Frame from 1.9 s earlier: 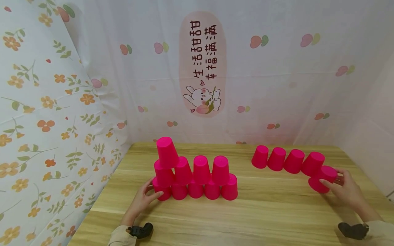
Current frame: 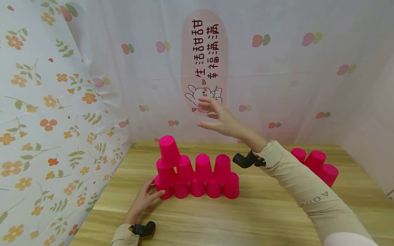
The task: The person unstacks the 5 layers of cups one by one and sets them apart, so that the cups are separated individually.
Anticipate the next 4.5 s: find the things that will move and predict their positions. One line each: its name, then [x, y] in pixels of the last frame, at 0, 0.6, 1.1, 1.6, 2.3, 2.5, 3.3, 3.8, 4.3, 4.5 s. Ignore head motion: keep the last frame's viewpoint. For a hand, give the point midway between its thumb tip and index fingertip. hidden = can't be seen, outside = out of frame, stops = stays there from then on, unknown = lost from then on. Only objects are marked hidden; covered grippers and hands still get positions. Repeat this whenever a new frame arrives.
pink plastic cup: [170, 150] [170, 150] [170, 150] [171, 144] [216, 115] [237, 120] [299, 157] [304, 172] [304, 177] [305, 177]
right hand: [201, 112] [166, 138] [166, 145] [169, 138] [218, 107] [240, 111] [304, 151] [307, 166] [310, 172] [312, 172]

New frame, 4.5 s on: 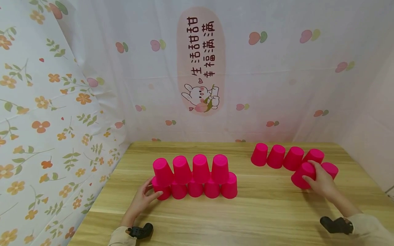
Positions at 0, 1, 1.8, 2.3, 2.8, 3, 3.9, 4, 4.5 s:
pink plastic cup: [220, 169] [220, 169] [220, 169] [220, 169] [220, 169] [220, 169] [226, 161] [231, 158] [264, 156]
right hand: [310, 171] [311, 169] [300, 139] [256, 141] [224, 158] [221, 162] [230, 156] [235, 153] [267, 150]

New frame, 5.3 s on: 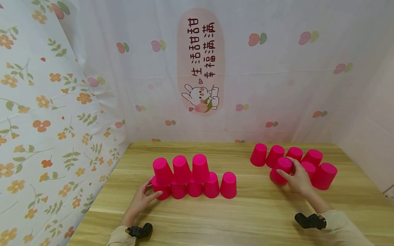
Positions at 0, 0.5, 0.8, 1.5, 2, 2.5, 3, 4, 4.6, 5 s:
pink plastic cup: [200, 169] [200, 169] [200, 169] [200, 169] [200, 169] [200, 169] [200, 169] [200, 168] [216, 152] [245, 150]
right hand: [285, 164] [286, 166] [286, 166] [286, 167] [289, 155] [268, 136] [222, 145] [201, 163] [219, 147] [248, 144]

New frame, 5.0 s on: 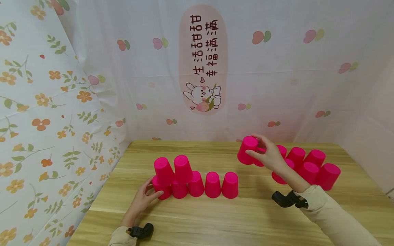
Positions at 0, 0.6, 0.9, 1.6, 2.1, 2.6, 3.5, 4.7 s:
pink plastic cup: [247, 150] [263, 166] [265, 169] stops
pink plastic cup: [183, 169] [183, 169] [183, 169] [183, 169] [183, 169] [183, 169] [183, 169] [195, 158]
right hand: [251, 144] [268, 160] [269, 163] [273, 163] [273, 161] [260, 145] [189, 155] [196, 153]

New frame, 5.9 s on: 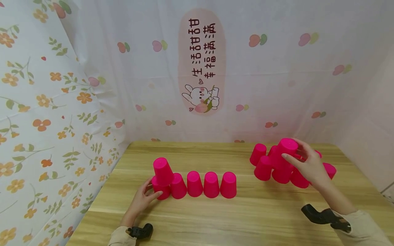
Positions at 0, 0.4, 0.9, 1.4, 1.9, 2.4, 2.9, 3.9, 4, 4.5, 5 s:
pink plastic cup: [283, 154] [314, 161] [339, 178] [338, 192] [334, 195] stops
right hand: [292, 147] [325, 153] [348, 170] [347, 185] [346, 190] [345, 189] [348, 183] [259, 141] [244, 141] [190, 144] [162, 164]

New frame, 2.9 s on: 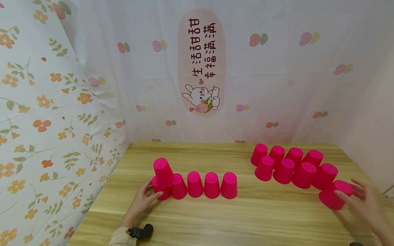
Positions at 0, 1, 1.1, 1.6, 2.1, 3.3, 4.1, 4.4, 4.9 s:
pink plastic cup: [163, 172] [163, 172] [163, 172] [163, 172] [163, 171] [180, 159] [256, 160] [284, 169] [313, 191]
right hand: [350, 184] [259, 141] [245, 141] [190, 144] [162, 165] [183, 155] [264, 155] [292, 164] [324, 186]

